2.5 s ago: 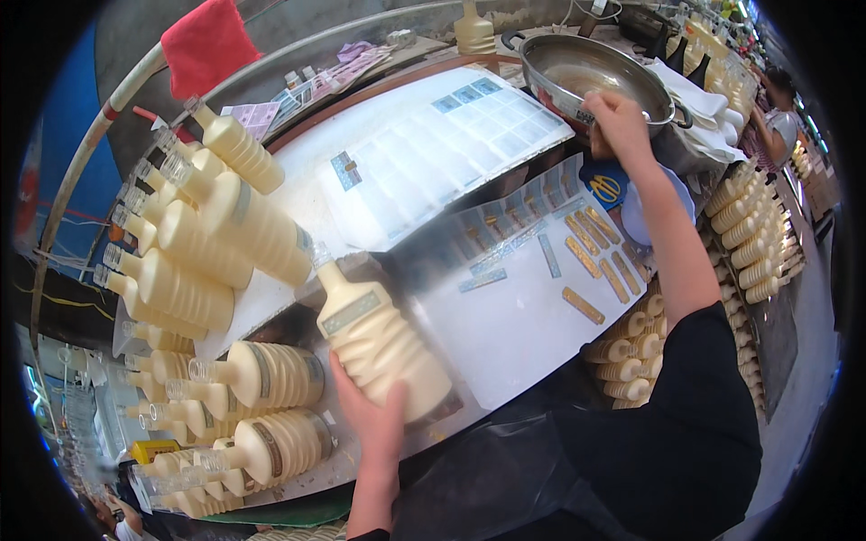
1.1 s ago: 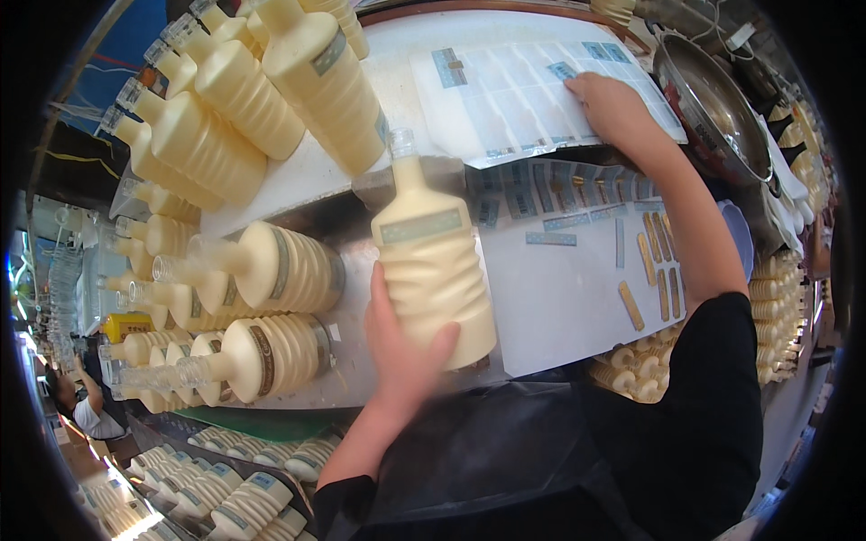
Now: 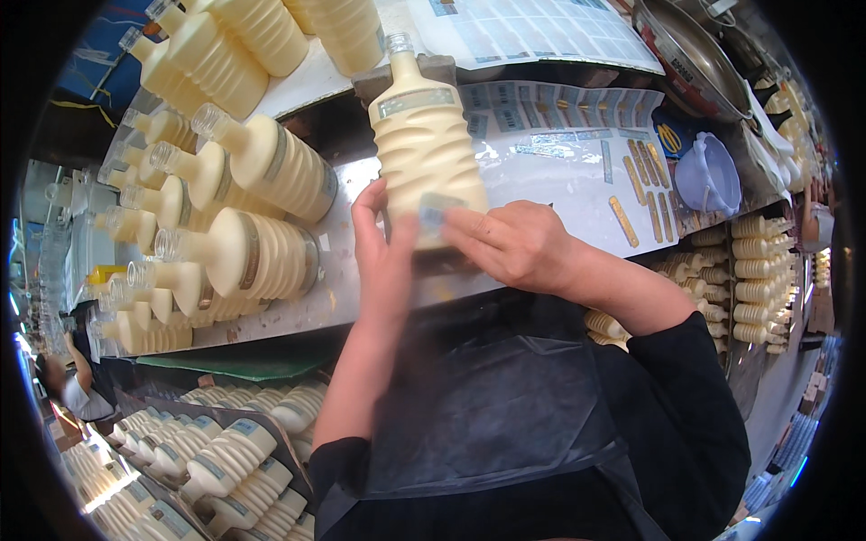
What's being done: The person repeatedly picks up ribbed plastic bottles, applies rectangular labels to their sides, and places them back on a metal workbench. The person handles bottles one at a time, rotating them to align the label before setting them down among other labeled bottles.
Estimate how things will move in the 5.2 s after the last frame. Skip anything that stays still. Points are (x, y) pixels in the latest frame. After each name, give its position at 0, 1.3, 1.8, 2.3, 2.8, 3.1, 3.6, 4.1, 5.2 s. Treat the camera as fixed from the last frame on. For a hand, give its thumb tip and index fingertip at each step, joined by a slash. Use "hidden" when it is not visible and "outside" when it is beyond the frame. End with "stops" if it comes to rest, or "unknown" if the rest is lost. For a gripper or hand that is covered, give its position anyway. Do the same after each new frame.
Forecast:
brown flat scraper: hidden (519, 286) (530, 284) (521, 286) (521, 286) (539, 228) (468, 169) (477, 224) hidden
left hand: (414, 215)/(382, 180) (426, 222)/(382, 183) (416, 219)/(380, 183) (425, 223)/(381, 184) (426, 223)/(381, 183) (438, 227)/(382, 184) (433, 228)/(381, 186) (422, 215)/(377, 184) (384, 202)/(387, 180)
right hand: (473, 243)/(456, 228) (458, 216)/(473, 175) (465, 209)/(468, 177) (459, 218)/(466, 178) (458, 219)/(466, 177) (534, 145)/(498, 169) (488, 179)/(474, 161) (493, 218)/(495, 196) (440, 297)/(430, 282)

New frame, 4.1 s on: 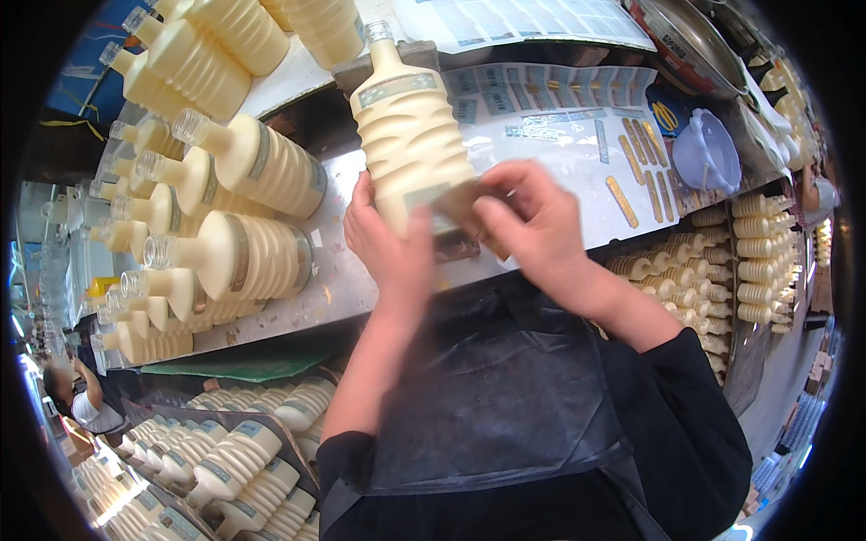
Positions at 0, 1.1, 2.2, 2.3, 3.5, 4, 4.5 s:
cream ribbed bottle: (413, 145) (418, 145) (413, 145) (414, 142) (413, 148) (392, 153) (393, 139)
brown flat scraper: (468, 211) hidden (462, 169) (452, 205) (474, 175) (572, 228) (625, 263)
left hand: (411, 205)/(364, 176) (372, 193)/(375, 171) (400, 201)/(364, 173) (395, 200)/(366, 173) (420, 228)/(370, 182) (403, 236)/(355, 190) (406, 227)/(375, 187)
right hand: (485, 204)/(486, 181) (433, 288)/(422, 273) (480, 184)/(475, 169) (476, 229)/(467, 221) (487, 189)/(487, 162) (464, 259)/(447, 249) (633, 222)/(631, 212)

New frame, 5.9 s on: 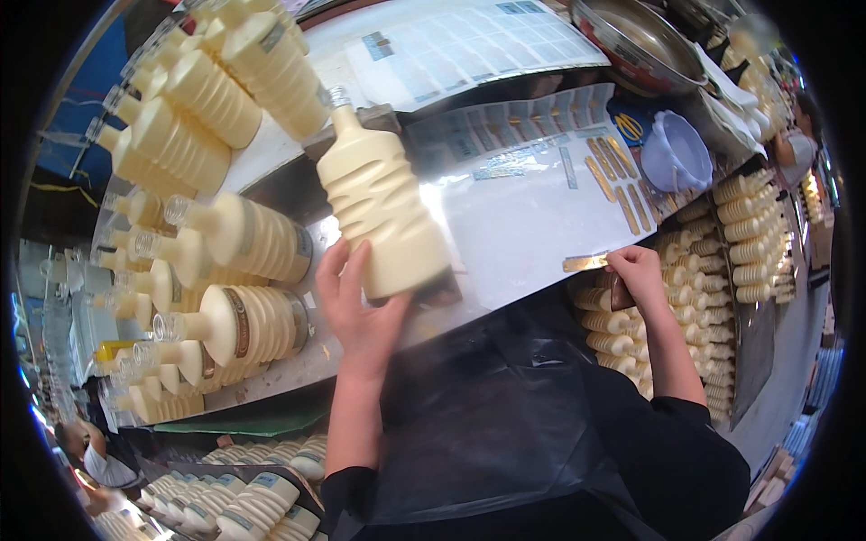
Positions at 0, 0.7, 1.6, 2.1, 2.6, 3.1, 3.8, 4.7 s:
gold strip label: (586, 262) (354, 149) (363, 161) stops
brown flat scraper: (620, 292) (433, 189) (447, 191) (440, 210) stops
left hand: (409, 280)/(364, 243) (311, 181)/(333, 168) (320, 174)/(333, 167) (352, 164)/(331, 160) stops
right hand: (607, 255)/(607, 264) (385, 136)/(385, 148) (398, 140)/(399, 140) (380, 161)/(388, 147) (383, 152)/(385, 147) stops

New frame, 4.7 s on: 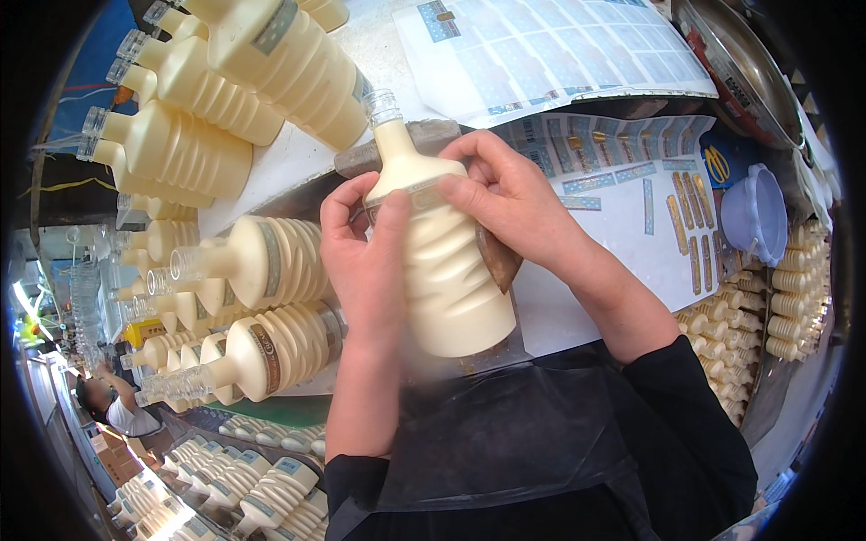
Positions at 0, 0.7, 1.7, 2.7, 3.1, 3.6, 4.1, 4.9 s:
brown flat scraper: (499, 260) (499, 258) hidden (484, 257) (478, 257) (478, 257) (486, 252) (496, 250)
left hand: (397, 192)/(371, 177) (398, 192)/(372, 177) (359, 207)/(371, 179) (358, 199)/(372, 182) (373, 193)/(377, 183) (355, 196)/(375, 182) (347, 200)/(376, 180) (345, 208)/(377, 180)
right hand: (443, 184)/(447, 168) (447, 175)/(444, 167) (472, 238)/(455, 220) (419, 190)/(453, 160) (416, 193)/(458, 161) (416, 191)/(458, 160) (423, 189)/(458, 165) (438, 184)/(462, 159)

